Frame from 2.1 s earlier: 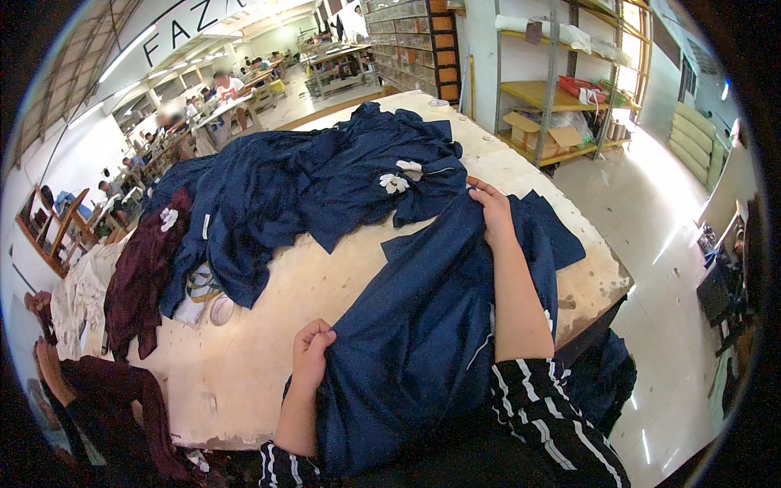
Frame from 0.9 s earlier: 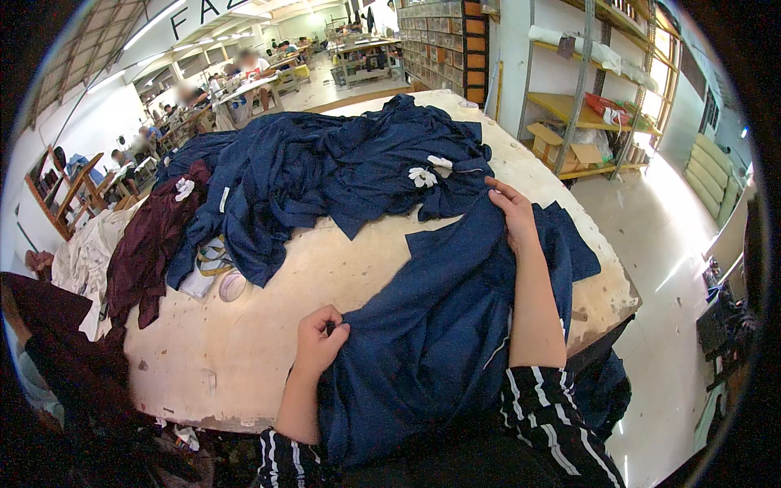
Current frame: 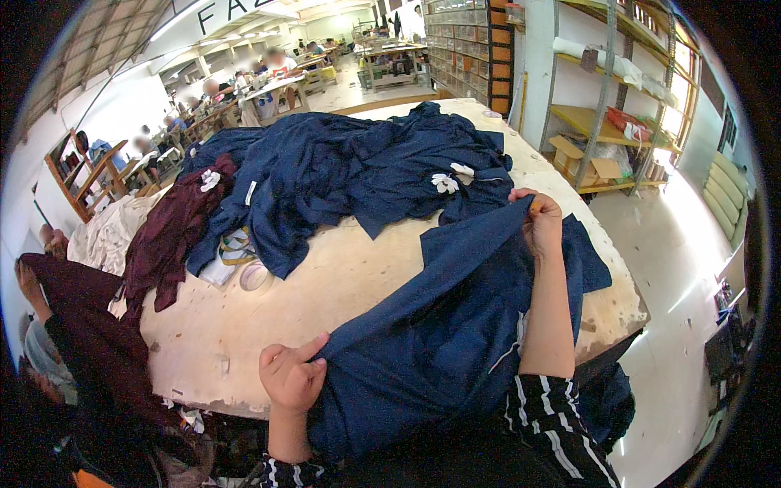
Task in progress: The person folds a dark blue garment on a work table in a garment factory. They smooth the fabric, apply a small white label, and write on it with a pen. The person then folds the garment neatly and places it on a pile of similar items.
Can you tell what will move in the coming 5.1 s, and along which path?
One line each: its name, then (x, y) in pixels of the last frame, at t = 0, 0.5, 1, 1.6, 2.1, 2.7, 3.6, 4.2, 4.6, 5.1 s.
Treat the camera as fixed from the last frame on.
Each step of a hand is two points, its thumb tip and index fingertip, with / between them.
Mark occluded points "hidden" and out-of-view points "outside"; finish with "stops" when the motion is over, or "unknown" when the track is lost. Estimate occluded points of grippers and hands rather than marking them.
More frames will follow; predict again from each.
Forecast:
dark blue garment with white flower print: (445, 332) (444, 333) (439, 340) (452, 336) (455, 330) (447, 329) (461, 342) (435, 302) (418, 299) (425, 310)
left hand: (319, 353)/(313, 365) (315, 355)/(306, 371) (342, 321)/(337, 301) (431, 280)/(426, 292) (384, 306)/(393, 315) (389, 315)/(391, 308) (351, 392)/(354, 384) (320, 288)/(323, 278) (310, 297)/(308, 299) (323, 305)/(327, 296)
right hand: (521, 213)/(531, 212) (524, 210)/(536, 213) (475, 211)/(471, 195) (449, 243)/(441, 224) (498, 213)/(494, 200) (510, 209)/(504, 199) (557, 309)/(552, 301) (470, 257)/(485, 244) (505, 239)/(507, 230) (488, 270)/(491, 252)

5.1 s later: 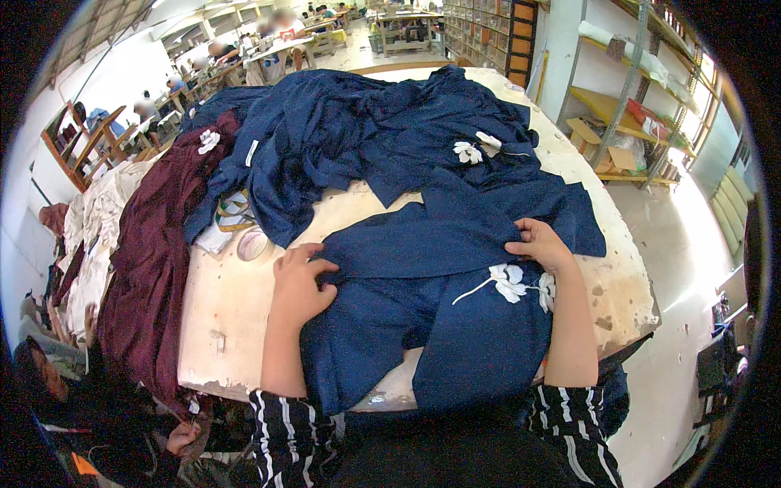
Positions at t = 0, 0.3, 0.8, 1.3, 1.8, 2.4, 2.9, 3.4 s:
dark blue garment with white flower print: (439, 290) (446, 284) (444, 283) (433, 282) (448, 282) (441, 288) (467, 288) (444, 292)
left hand: (329, 280)/(333, 271) (383, 270)/(403, 287) (330, 254)/(345, 255) (337, 264)/(349, 258) (352, 334)/(373, 318) (347, 312)/(342, 282) (349, 295)/(350, 285) (284, 312)/(281, 297)
right hand: (508, 251)/(511, 232) (510, 246)/(508, 218) (524, 236)/(523, 207) (542, 220)/(542, 196) (549, 218)/(560, 200) (401, 280)/(388, 269) (399, 270)/(393, 249) (502, 201)/(496, 188)

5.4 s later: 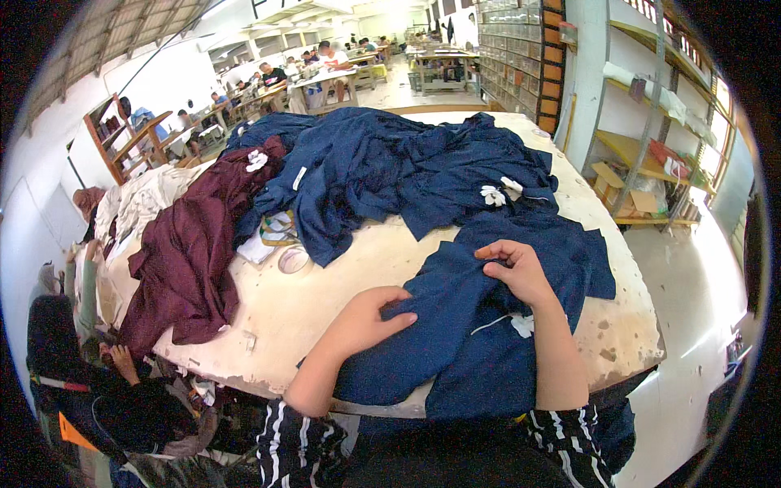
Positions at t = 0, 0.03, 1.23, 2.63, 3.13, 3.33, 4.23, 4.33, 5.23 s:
dark blue garment with white flower print: (482, 311) (483, 311) (482, 312) (474, 325) (477, 322) (478, 316) (479, 315) (479, 315) (426, 327)
left hand: (412, 318)/(409, 302) (409, 321)/(406, 304) (380, 313)/(377, 312) (382, 341)/(379, 333) (336, 331)/(332, 328) (329, 343)/(326, 346) (292, 343)/(287, 357) (285, 341)/(282, 356) (312, 312)/(308, 297)
right hand: (481, 269)/(476, 257) (482, 271)/(477, 258) (482, 266)/(473, 251) (442, 308)/(440, 303) (463, 280)/(463, 281) (474, 278)/(466, 278) (473, 274)/(471, 277) (470, 274)/(472, 278) (422, 390)/(428, 349)

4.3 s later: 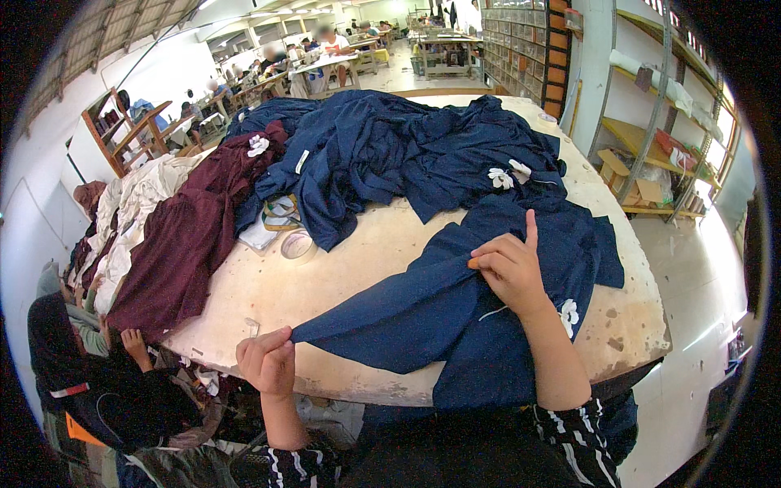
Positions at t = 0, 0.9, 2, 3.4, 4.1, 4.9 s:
dark blue garment with white flower print: (486, 305) (431, 318) (396, 339) (422, 308) (443, 308) (443, 310)
left hand: (286, 335)/(284, 350) (314, 304)/(309, 289) (230, 229)/(239, 245) (328, 336)/(326, 322) (290, 251)/(291, 238) (402, 256)/(388, 224)
right hand: (476, 263)/(478, 267) (427, 382)/(433, 340) (534, 304)/(547, 285) (536, 305)/(538, 278) (618, 199)/(616, 185) (461, 326)/(464, 307)

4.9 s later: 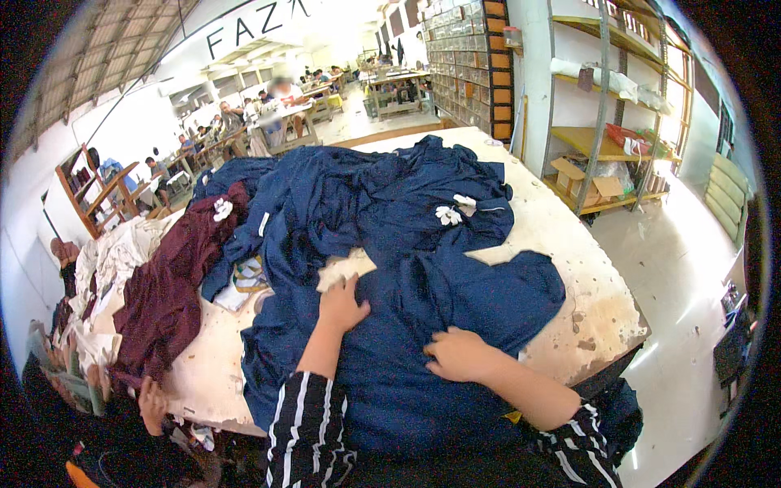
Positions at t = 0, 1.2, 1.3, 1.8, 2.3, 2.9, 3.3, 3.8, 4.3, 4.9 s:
dark blue garment with white flower print: (409, 348) (394, 346) (394, 355) (387, 354) (384, 354) (382, 359) (398, 340) (415, 349) (419, 347) (411, 357)
left hand: (363, 303)/(346, 276) (471, 381)/(447, 383) (449, 332)/(430, 343) (385, 313)/(358, 310) (293, 310)/(271, 294) (293, 338)/(269, 324) (444, 399)/(435, 397) (381, 310)/(374, 316) (396, 311)/(388, 324) (421, 351)/(414, 333)
right hand: (427, 360)/(427, 342) (403, 312)/(393, 290) (405, 309)/(395, 286) (426, 306)/(411, 280) (550, 253)/(554, 221) (463, 245)/(449, 234) (373, 333)/(364, 321) (415, 392)/(404, 377) (424, 399)/(413, 383) (420, 400)/(404, 384)

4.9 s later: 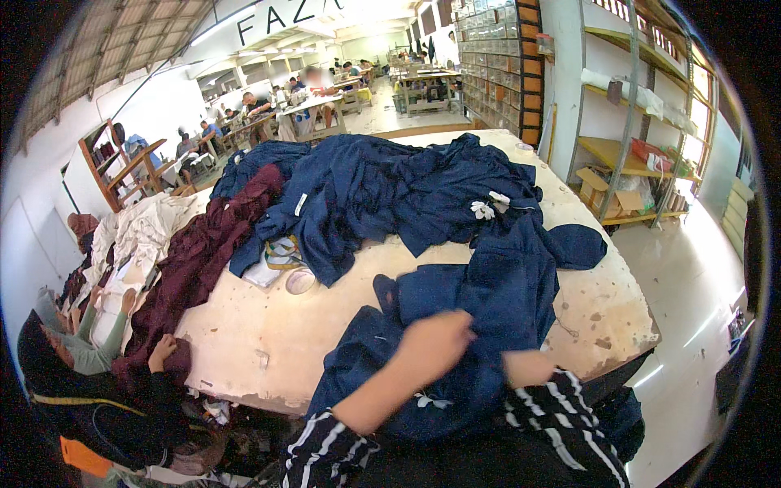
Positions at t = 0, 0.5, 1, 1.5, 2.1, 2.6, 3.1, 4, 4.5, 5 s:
dark blue garment with white flower print: (458, 335) (445, 329) (448, 321) (443, 324) (448, 314) (468, 314) (469, 326) stops
left hand: (468, 331)/(463, 312) (342, 291)/(336, 294) (343, 291)/(337, 294) (343, 291)/(337, 293) (307, 257)/(314, 255) (397, 349)/(379, 339) (414, 345)/(399, 316) (388, 338)/(380, 341) (413, 373)/(406, 351) (429, 367)/(424, 346)
right hand: (460, 378)/(447, 362) (554, 251)/(553, 222) (359, 486)/(291, 427) (392, 447)/(337, 404) (547, 277)/(536, 261) (596, 275)/(597, 267) (512, 323)/(513, 306) (451, 362)/(439, 355) (462, 350)/(454, 347) (443, 347)/(442, 340)

